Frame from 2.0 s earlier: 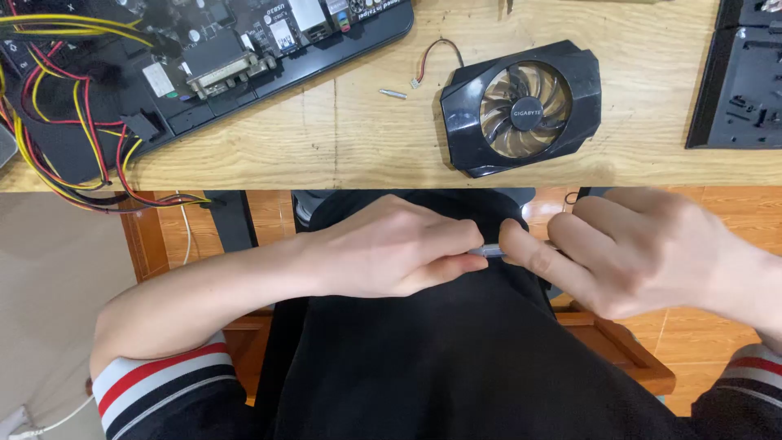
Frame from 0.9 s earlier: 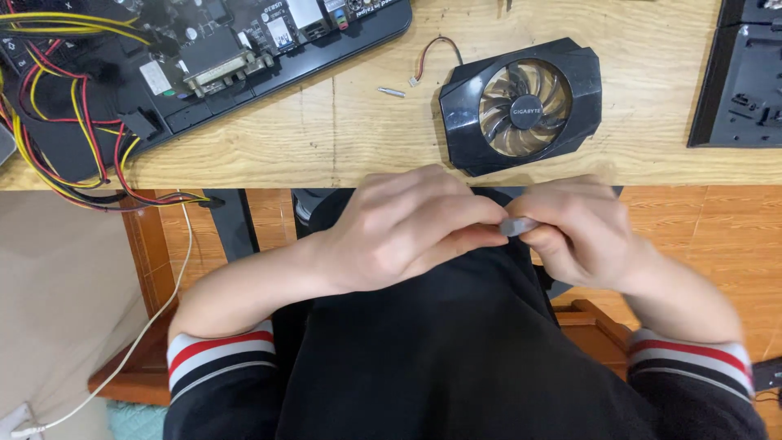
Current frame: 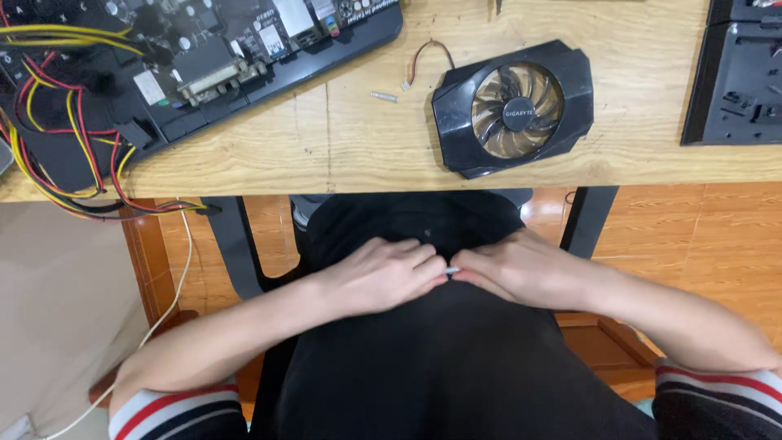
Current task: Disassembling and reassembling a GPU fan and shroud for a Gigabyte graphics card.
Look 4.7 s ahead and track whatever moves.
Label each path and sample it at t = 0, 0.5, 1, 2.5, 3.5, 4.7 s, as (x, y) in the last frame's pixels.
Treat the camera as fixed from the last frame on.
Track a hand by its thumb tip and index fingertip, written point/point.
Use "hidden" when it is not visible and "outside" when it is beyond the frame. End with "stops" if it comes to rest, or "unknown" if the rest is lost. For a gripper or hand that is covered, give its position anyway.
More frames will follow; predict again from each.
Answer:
silver precision screwdriver: (462, 270) (453, 268) (456, 280) (485, 242) (494, 210) (587, 165)
small silver screwdriver bit: (385, 97) (385, 97) (385, 97) (385, 97) (385, 97) (399, 126)
left hand: (441, 283)/(425, 272) (439, 273)/(433, 284) (441, 280)/(430, 305) (447, 236)/(460, 238) (445, 248)/(450, 231) (399, 135)/(391, 124)
right hand: (458, 284)/(461, 271) (458, 276)/(459, 254) (477, 276)/(457, 259) (487, 253)/(486, 224) (484, 225)/(484, 202) (611, 158)/(580, 160)

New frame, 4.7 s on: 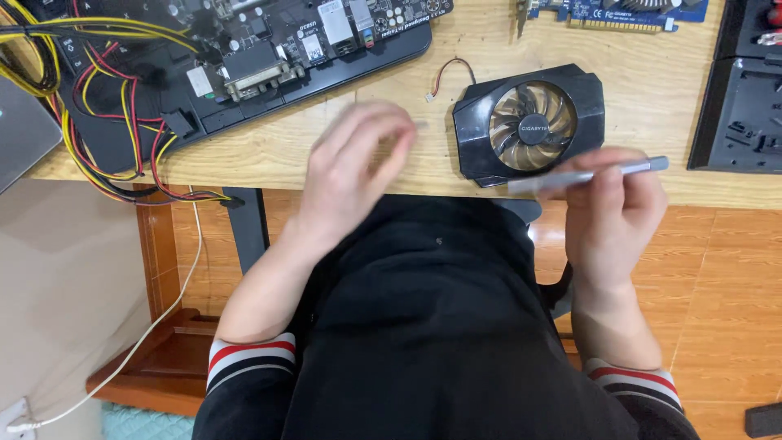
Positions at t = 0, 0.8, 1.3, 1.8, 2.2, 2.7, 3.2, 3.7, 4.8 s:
silver precision screwdriver: (589, 175) (566, 171) (566, 173) (563, 184) (571, 182) (682, 158) (612, 135) (627, 164) (634, 212)
small silver screwdriver bit: (418, 125) (488, 184) (487, 186) (477, 192) (489, 185) (587, 134) (531, 121) (519, 166) (524, 198)
left hand: (412, 137)/(407, 126) (467, 195)/(478, 178) (472, 199)/(482, 182) (481, 211)/(483, 167) (480, 194)/(485, 177) (496, 219)/(475, 94) (498, 212)/(478, 94) (473, 205)/(474, 161) (512, 242)/(500, 122)
right hand: (611, 169)/(582, 170) (604, 166)/(564, 171) (604, 171)/(563, 173) (585, 184)/(557, 183) (590, 186)/(562, 180) (687, 153)/(673, 150) (582, 125)/(594, 113) (620, 152)/(622, 143) (615, 199)/(612, 197)

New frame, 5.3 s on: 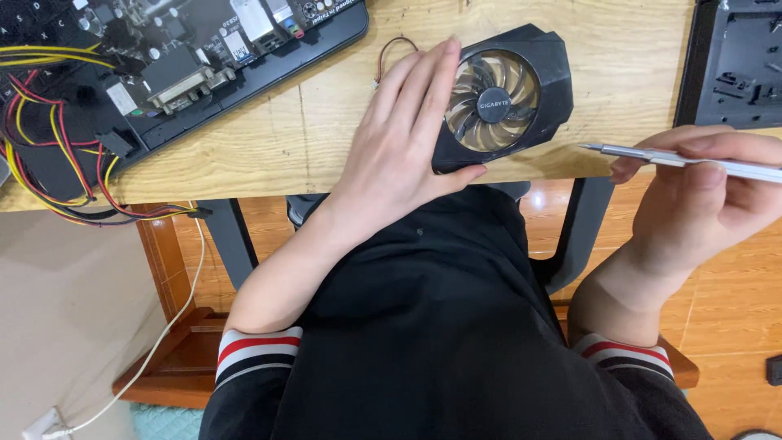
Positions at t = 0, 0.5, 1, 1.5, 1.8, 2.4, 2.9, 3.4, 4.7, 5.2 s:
black Gigabyte fan shroud with fan: (491, 101) (388, 95) (318, 88) (322, 89) (327, 87) (335, 89) (337, 90) (337, 89) (335, 91) (340, 71)
silver precision screwdriver: (703, 164) (613, 114) (509, 88) (522, 88) (508, 92) (515, 86) (512, 84) (512, 81) (544, 65) (564, 51)
small silver screwdriver bit: (590, 147) (513, 107) (440, 88) (441, 85) (442, 89) (451, 81) (453, 78) (451, 73) (524, 11) outside
left hand: (475, 180)/(445, 55) (396, 187)/(286, 57) (348, 170)/(195, 53) (345, 176)/(208, 59) (353, 173)/(218, 58) (353, 181)/(239, 67) (354, 180)/(248, 68) (360, 178)/(252, 68) (350, 173)/(245, 70) (356, 161)/(254, 49)
right hand: (709, 166)/(693, 152) (592, 108)/(589, 95) (486, 94)/(485, 76) (503, 90)/(502, 83) (484, 96)/(483, 78) (490, 86)/(490, 78) (490, 90)/(490, 77) (490, 86)/(490, 72) (545, 58)/(538, 46) unknown

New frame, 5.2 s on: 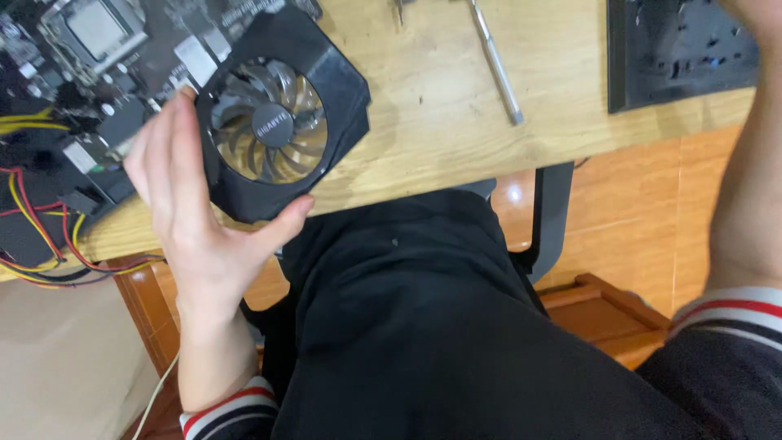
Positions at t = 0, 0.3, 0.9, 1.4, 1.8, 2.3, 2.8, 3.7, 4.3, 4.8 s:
black Gigabyte fan shroud with fan: (276, 121) (265, 129) (260, 128) (260, 133) (271, 136) (395, 140) (395, 136) (389, 141) (393, 139) (399, 133)
red screwdriver with clear handle: hidden hidden (502, 124) (485, 124) (538, 114) (629, 120) (608, 142) (591, 159) (564, 183) (568, 140)
tiny screw: hidden hidden hidden (377, 115) (403, 100) (487, 93) (462, 158) (433, 182) (413, 179) (422, 132)
left hand: (311, 199)/(186, 111) (305, 199)/(175, 113) (296, 210)/(160, 127) (296, 214)/(160, 131) (306, 217)/(170, 136) (411, 209)/(344, 121) (433, 208)/(416, 132) (424, 194)/(416, 180) (390, 192)/(393, 177) (406, 188)/(377, 127)

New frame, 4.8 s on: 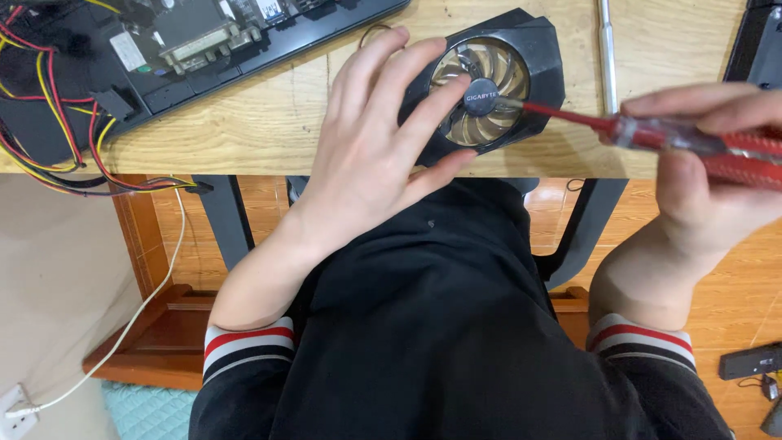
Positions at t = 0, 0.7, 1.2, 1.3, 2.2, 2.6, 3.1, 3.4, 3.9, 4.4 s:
black Gigabyte fan shroud with fan: (480, 93) (483, 94) (481, 98) (482, 98) (476, 96) (472, 101) (473, 102) (472, 104) (459, 106) (464, 104)
red screwdriver with clear handle: (660, 134) (600, 111) (592, 115) (596, 116) (666, 129) (701, 131) (717, 139) (719, 132) (740, 74) (660, 92)
tiny screw: (499, 100) hidden hidden hidden (524, 73) (553, 74) (563, 86) (559, 89) (610, 32) hidden
left hand: (469, 155)/(462, 80) (461, 164)/(452, 89) (469, 165)/(457, 76) (470, 163)/(458, 72) (471, 181)/(459, 57) (460, 172)/(465, 76) (459, 180)/(472, 83) (461, 182)/(468, 72) (452, 176)/(454, 57) (454, 173)/(454, 56)
right hand: (674, 151)/(709, 126) (575, 111)/(634, 87) (568, 118)/(622, 93) (569, 124)/(622, 99) (668, 161)/(678, 114) (747, 164)/(711, 117) (773, 163)/(721, 139) outside/(716, 133) outside/(769, 79) (634, 120)/(677, 103)

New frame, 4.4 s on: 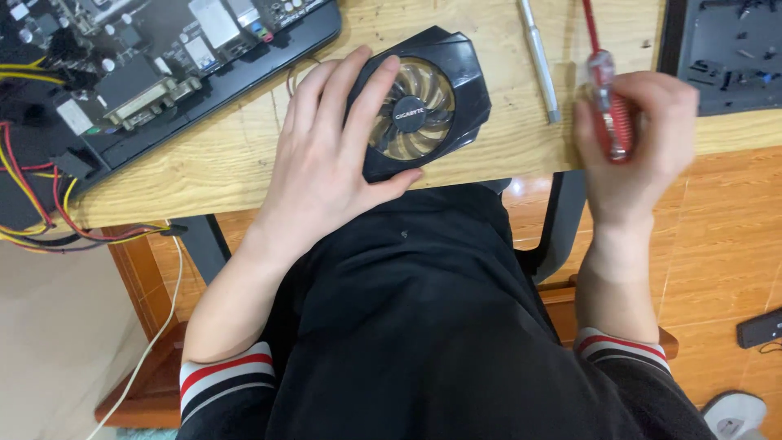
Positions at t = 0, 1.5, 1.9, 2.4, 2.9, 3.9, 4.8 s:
black Gigabyte fan shroud with fan: (411, 109) (470, 170) (470, 165) (463, 163) (463, 176) (473, 197) (474, 208)
red screwdriver with clear handle: (601, 76) (569, 73) stops
left hand: (415, 176)/(389, 65) (444, 258)/(454, 174) (447, 247)/(451, 166) (455, 241)/(455, 160) (447, 259)/(445, 176) (445, 278)/(447, 193) (444, 290)/(449, 204)
right hand: (583, 105)/(617, 86) (576, 227)/(497, 134) (520, 213)/(492, 164) (486, 178)/(492, 157) (503, 204)/(486, 150) (469, 216)/(468, 165) (491, 177)/(458, 178)

